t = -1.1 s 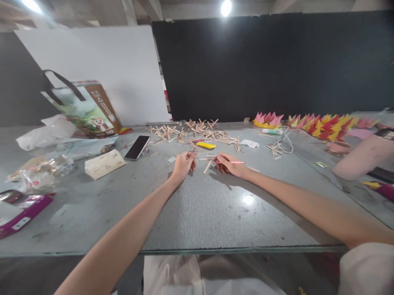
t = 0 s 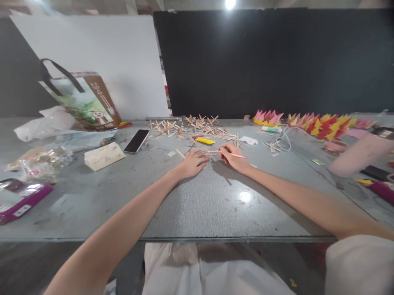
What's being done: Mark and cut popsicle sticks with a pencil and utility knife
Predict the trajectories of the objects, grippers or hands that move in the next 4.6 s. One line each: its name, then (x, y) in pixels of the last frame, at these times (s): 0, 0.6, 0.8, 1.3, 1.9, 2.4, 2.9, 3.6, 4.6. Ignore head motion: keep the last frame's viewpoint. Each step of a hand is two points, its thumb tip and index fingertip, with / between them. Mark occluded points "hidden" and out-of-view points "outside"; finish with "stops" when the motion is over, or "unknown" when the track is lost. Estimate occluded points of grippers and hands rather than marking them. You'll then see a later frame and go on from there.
right hand: (220, 148)/(219, 152) (219, 149)/(218, 154) (218, 150)/(217, 155) (215, 156)/(218, 160) (223, 156)/(221, 157) (224, 156)/(220, 158) (223, 156)/(220, 158) (223, 156)/(220, 158) (220, 155)/(218, 158)

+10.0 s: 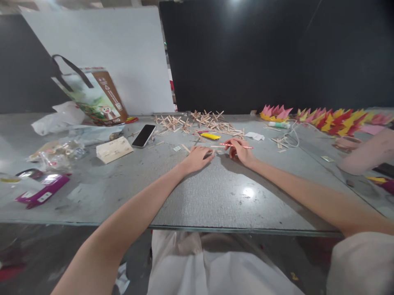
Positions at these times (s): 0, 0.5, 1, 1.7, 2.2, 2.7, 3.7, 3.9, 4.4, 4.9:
pink pencil: (238, 146) (238, 147) (237, 146) (238, 147) (238, 147) (238, 147) (238, 147) (238, 147) (238, 147) (230, 151)
left hand: (215, 156)/(214, 154) (203, 151)/(204, 152) (206, 153)/(205, 156) (202, 152)/(203, 154) (204, 152)/(204, 154) (206, 154)/(206, 156) (200, 148)/(201, 150) (197, 149)/(198, 151) (212, 160)/(209, 156) (213, 166)/(212, 152)
right hand: (230, 140)/(225, 145) (229, 140)/(225, 146) (228, 140)/(224, 147) (228, 141)/(225, 147) (228, 141)/(225, 147) (229, 140)/(225, 147) (229, 140)/(226, 147) (229, 141)/(225, 147) (229, 142)/(224, 146) (224, 146)/(222, 154)

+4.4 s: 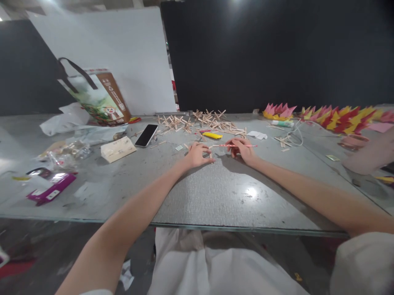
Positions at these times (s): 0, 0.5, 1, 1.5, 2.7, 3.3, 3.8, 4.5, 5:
pink pencil: (240, 146) (232, 150) stops
right hand: (231, 141)/(226, 145) (226, 145)/(224, 153) (223, 148)/(221, 155) stops

